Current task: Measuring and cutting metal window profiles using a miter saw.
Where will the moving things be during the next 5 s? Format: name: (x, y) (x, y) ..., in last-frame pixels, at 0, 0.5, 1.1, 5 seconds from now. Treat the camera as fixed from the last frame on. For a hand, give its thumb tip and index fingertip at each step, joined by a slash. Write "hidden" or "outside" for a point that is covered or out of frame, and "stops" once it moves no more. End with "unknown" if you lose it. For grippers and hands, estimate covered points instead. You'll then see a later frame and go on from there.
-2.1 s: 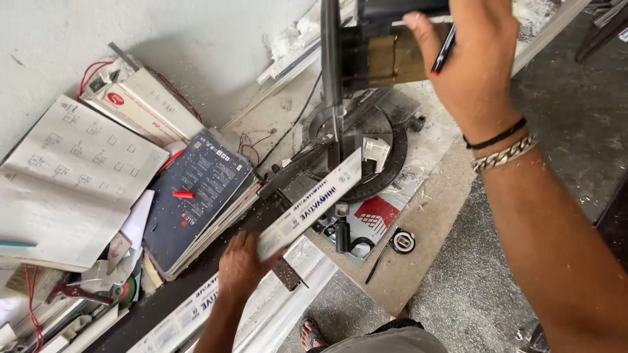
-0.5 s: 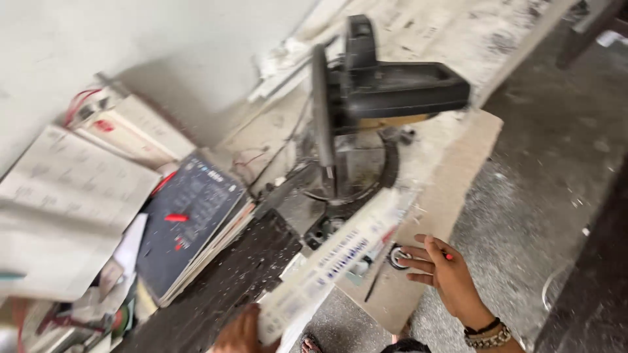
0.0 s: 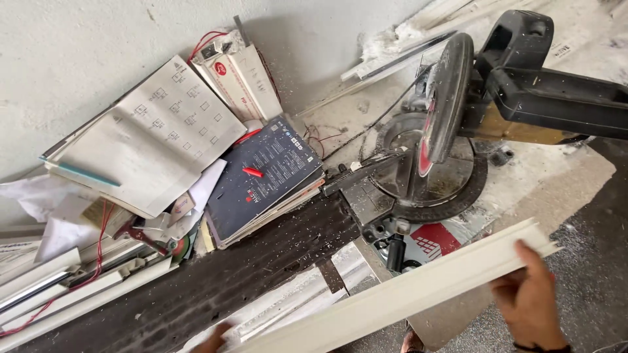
long white window profile with blue lettering: (363, 314) (378, 261) (359, 220) (256, 295)
right hand: (519, 242)/(507, 237) (559, 212)/(555, 206) (441, 292)/(452, 259) (520, 143)/(520, 147)

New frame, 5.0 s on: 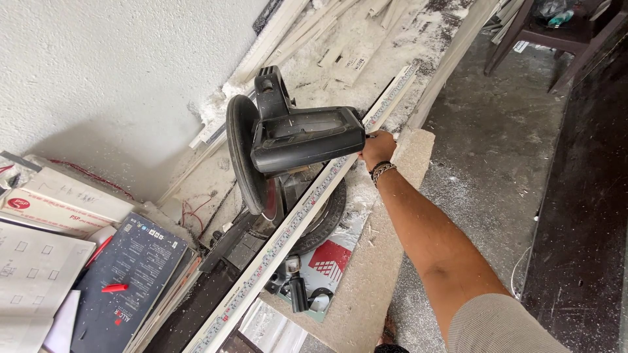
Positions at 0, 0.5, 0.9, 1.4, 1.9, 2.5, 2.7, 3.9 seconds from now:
black marker with red end: hidden hidden hidden (338, 291) outside outside outside outside
right hand: (360, 137)/(362, 140) (363, 134)/(362, 141) (373, 134)/(373, 139) (337, 270)/(319, 290) outside outside outside outside

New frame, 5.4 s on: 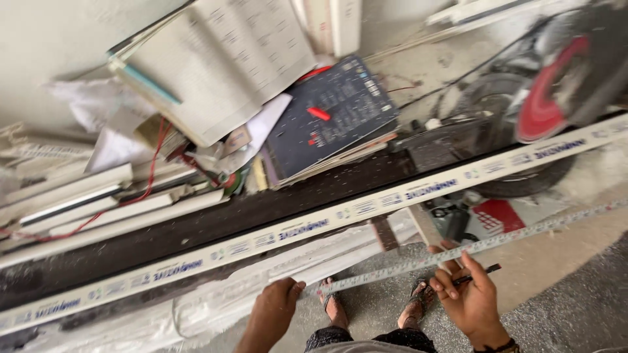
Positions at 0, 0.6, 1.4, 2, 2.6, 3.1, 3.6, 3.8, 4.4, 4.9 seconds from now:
long white window profile with blue lettering: (304, 228) (304, 228) (304, 228) (366, 208) (415, 167) (435, 160) (444, 155) (446, 154) (452, 153) (455, 153)
black marker with red end: (473, 276) (516, 296) (504, 275) outside outside outside outside outside outside outside
round black and white tape measure: (289, 291) (423, 293) (484, 275) (517, 268) stops
black miter saw: (579, 83) (579, 83) (579, 83) (579, 83) (596, 83) (587, 93) (576, 97) (573, 100) (575, 104) (576, 106)
left hand: (300, 282)/(295, 292) (434, 282)/(422, 299) (449, 271)/(435, 258) (243, 254)/(221, 248) (416, 183)/(423, 165) (443, 172)/(445, 163) (445, 170)/(451, 159) (447, 168)/(449, 158) (453, 167)/(456, 156) (451, 168)/(454, 158)
right hand: (468, 256)/(446, 245) (504, 277)/(478, 277) (472, 271)/(474, 266) outside outside outside outside outside outside outside

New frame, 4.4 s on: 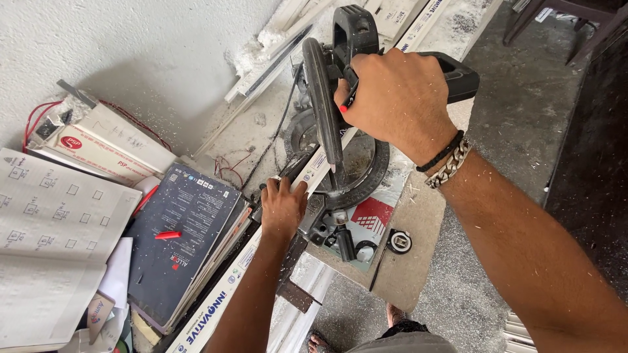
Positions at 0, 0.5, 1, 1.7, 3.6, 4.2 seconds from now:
long white window profile with blue lettering: (307, 178) (309, 177) (310, 178) (311, 180) (274, 225) (274, 225)
white window profile section with blue lettering: hidden hidden hidden hidden (394, 73) (461, 22)
black marker with red end: (350, 96) (353, 97) (353, 113) (357, 143) hidden (371, 38)
black miter saw: (348, 101) (350, 101) (351, 107) (358, 117) hidden (311, 67)
left hand: (305, 197)/(302, 187) (305, 198)/(303, 187) (307, 196)/(305, 187) (309, 194)/(306, 185) (346, 198)/(341, 177) (388, 122)/(367, 111)
right hand: (344, 85)/(368, 82) (346, 87)/(370, 85) (350, 93)/(373, 96) (356, 117)/(372, 115) unknown

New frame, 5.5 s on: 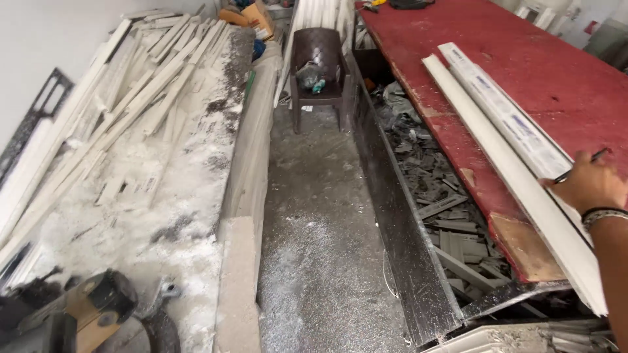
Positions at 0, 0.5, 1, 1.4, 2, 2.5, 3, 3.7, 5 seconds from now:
black marker with red end: (581, 167) (427, 348) outside outside outside outside outside outside hidden
right hand: (538, 182)/(581, 165) (360, 297)/(355, 281) outside outside outside outside outside outside outside

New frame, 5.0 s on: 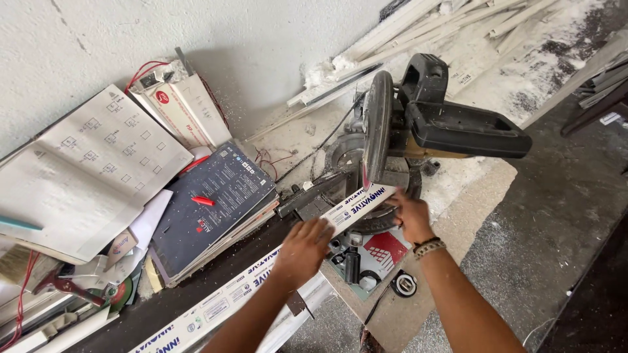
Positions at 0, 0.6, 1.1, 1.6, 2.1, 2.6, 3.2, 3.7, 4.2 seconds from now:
long white window profile with blue lettering: (260, 275) (243, 255) (237, 265) (241, 259) (235, 266) (229, 271) (230, 271) (229, 272) (220, 278)
black marker with red end: hidden (448, 162) (444, 93) (442, 92) (439, 102) (432, 143) (430, 150) (426, 162) (412, 190)
black miter saw: (407, 127) (401, 126) (407, 118) (407, 122) (404, 125) (400, 137) (399, 137) (398, 141) (389, 151)
left hand: (327, 250)/(331, 228) (328, 212)/(334, 194) (319, 213)/(332, 195) (321, 215)/(334, 194) (321, 214)/(338, 191) (324, 212)/(340, 191) stops
right hand: (403, 191)/(397, 197) (439, 125)/(450, 109) (414, 92)/(436, 87) (414, 89)/(432, 85) (414, 98)/(430, 92) (413, 130)/(426, 120) (413, 133)/(424, 123) (411, 144)/(420, 134) (400, 169)/(407, 155)

